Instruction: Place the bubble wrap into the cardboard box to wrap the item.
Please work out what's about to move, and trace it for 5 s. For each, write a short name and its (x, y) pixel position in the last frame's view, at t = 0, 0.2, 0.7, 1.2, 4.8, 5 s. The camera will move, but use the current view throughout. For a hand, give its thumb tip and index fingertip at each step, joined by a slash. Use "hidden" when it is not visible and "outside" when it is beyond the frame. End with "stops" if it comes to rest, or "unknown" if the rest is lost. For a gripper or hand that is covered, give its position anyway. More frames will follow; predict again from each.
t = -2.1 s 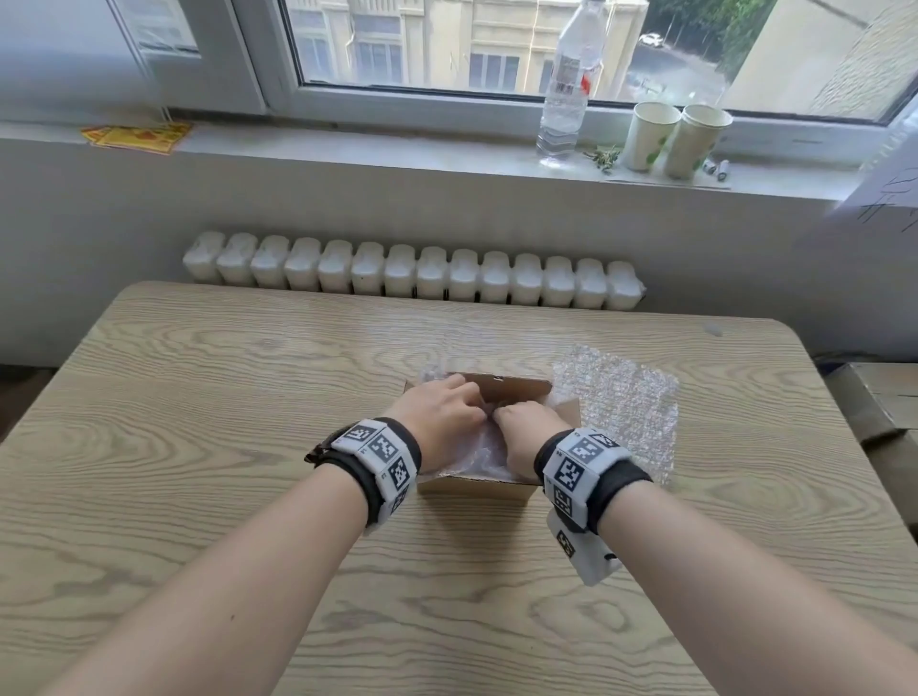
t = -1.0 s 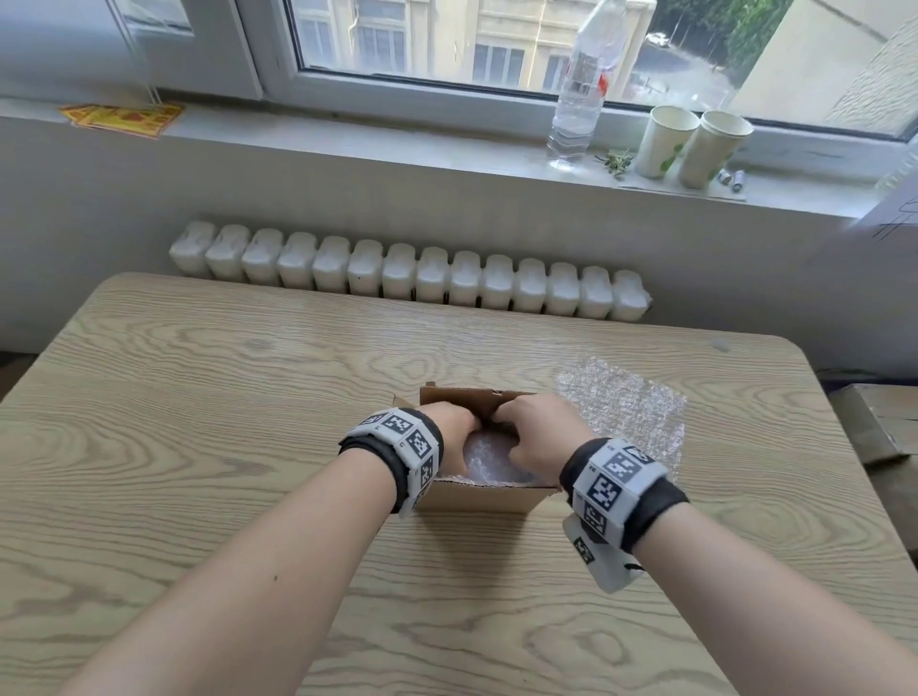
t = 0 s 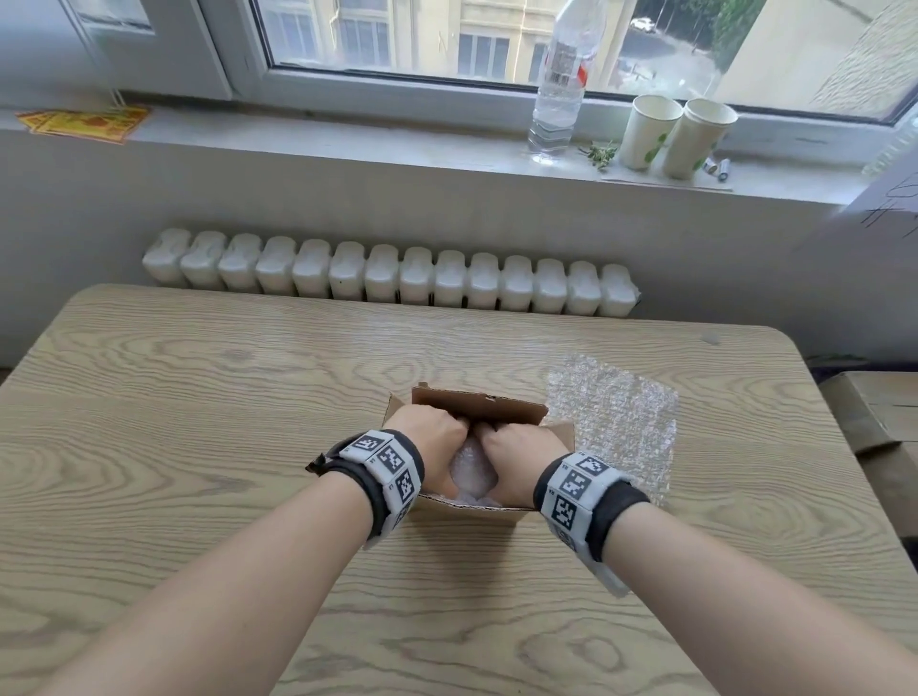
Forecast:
small cardboard box: (472, 462) (478, 467) (477, 462) (476, 468) (494, 462) (494, 462)
bubble wrap sheet: (472, 471) (473, 469) (471, 480) (473, 471) (489, 466) (490, 469)
left hand: (465, 492)/(454, 447) (453, 481)/(451, 443) (459, 468)/(470, 425) (464, 496)/(449, 464) unknown
right hand: (475, 481)/(477, 441) (480, 492)/(491, 466) (481, 482)/(485, 438) (469, 496)/(484, 465) (516, 447)/(514, 435) (543, 430)/(534, 425)

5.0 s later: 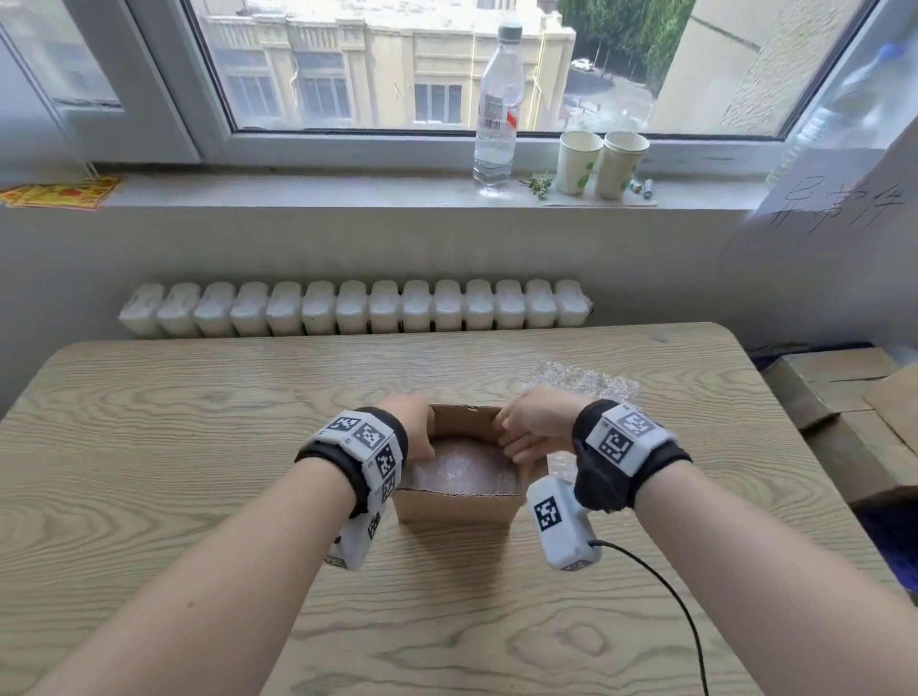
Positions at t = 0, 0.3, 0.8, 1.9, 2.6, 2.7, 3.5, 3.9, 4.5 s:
bubble wrap sheet: (588, 390) (588, 390) (588, 390) (579, 446) (626, 343) (636, 338) (574, 350) (540, 352) (547, 383)
left hand: (429, 445)/(426, 430) (487, 346)/(498, 346) (606, 376)/(606, 346) (600, 409)/(592, 398) (620, 362)/(563, 288) (629, 343)/(563, 271) (512, 312)/(500, 323) (483, 329)/(426, 291) (427, 360)/(466, 364)
right hand: (505, 430)/(500, 428) (592, 378)/(573, 383) (677, 418)/(663, 417) (607, 451)/(616, 448) (700, 371)/(668, 360) (712, 359)/(679, 354) (643, 329)/(646, 337) (639, 341)/(649, 298) (662, 363)/(648, 354)

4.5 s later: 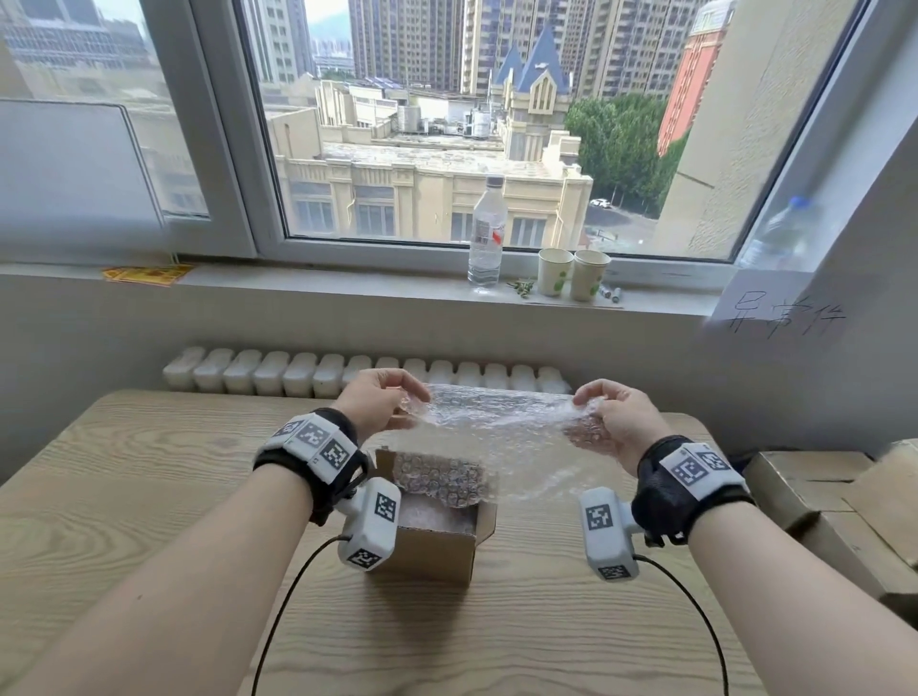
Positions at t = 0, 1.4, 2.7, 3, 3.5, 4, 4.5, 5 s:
bubble wrap sheet: (495, 431) (476, 414) (474, 453) (441, 468) (444, 449) (441, 450) (453, 436) (426, 457)
left hand: (397, 403)/(424, 405) (400, 398)/(415, 390) (444, 434)/(444, 435) (424, 434)/(420, 443) (418, 427)/(431, 423) (470, 429)/(462, 444) (432, 442)/(431, 432) (393, 454)/(392, 468)
right hand: (594, 420)/(574, 408) (556, 433)/(547, 409) (546, 434)/(533, 422) (447, 445)/(465, 434) (506, 420)/(483, 418) (512, 398)/(489, 399) (472, 457)/(470, 410) (451, 444)/(440, 436)

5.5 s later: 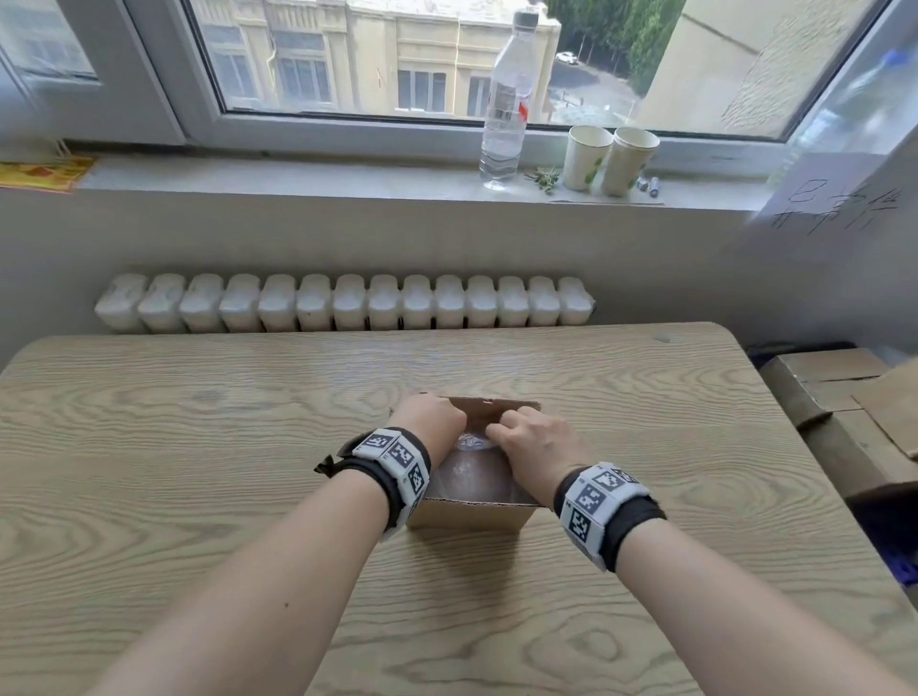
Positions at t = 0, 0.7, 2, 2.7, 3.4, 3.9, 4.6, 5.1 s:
bubble wrap sheet: (475, 442) (471, 463) (465, 466) (475, 468) (466, 461) (472, 463) (470, 472) (472, 472)
left hand: (439, 420)/(441, 423) (434, 431)/(443, 433) (421, 420)/(431, 412) (431, 442)/(437, 430) (420, 454)/(448, 441) (422, 456)/(442, 430) (423, 476)/(428, 448) (438, 485)/(427, 452)
right hand: (519, 465)/(504, 457) (511, 456)/(496, 454) (509, 461)/(515, 459) (511, 461)/(514, 463) (510, 460)/(477, 449) (527, 441)/(495, 431) (508, 455)/(514, 477) (513, 463)/(502, 472)

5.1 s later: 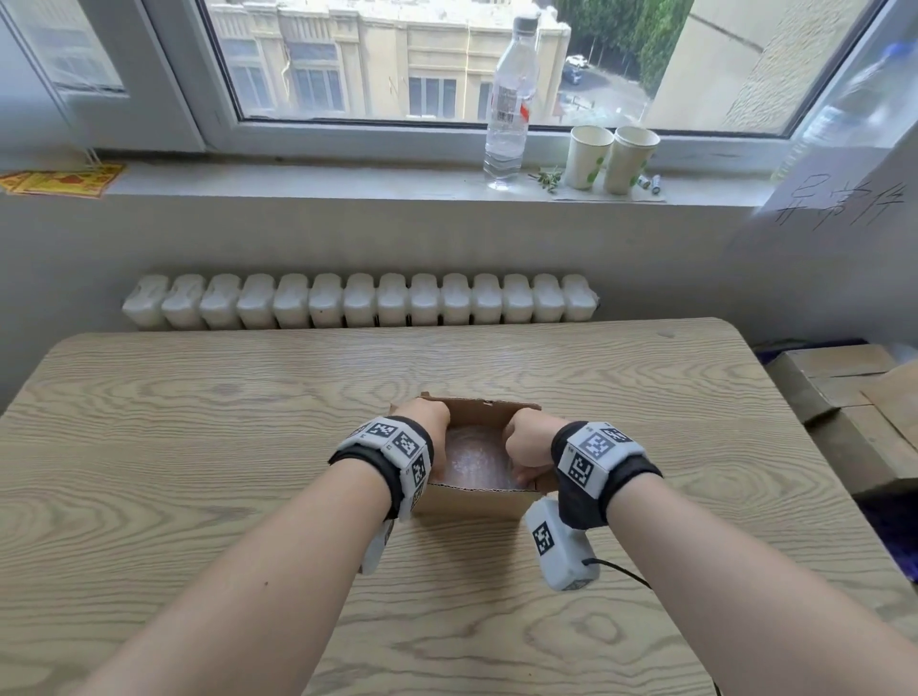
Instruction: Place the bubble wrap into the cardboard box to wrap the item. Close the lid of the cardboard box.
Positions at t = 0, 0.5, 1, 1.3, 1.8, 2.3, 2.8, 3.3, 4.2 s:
left hand: (443, 470)/(433, 440) (402, 413)/(404, 418) (403, 416)/(435, 407) (402, 423)/(433, 407) (431, 437)/(411, 396) (437, 451)/(422, 404) (432, 426)/(431, 412) (438, 461)/(426, 371) (444, 441)/(424, 440)
right hand: (514, 449)/(504, 458) (588, 407)/(563, 412) (568, 446)/(534, 443) (564, 447)/(515, 443) (547, 455)/(504, 451) (536, 515)/(506, 450) (521, 477)/(503, 450) (521, 478)/(533, 389) (524, 456)/(502, 442)

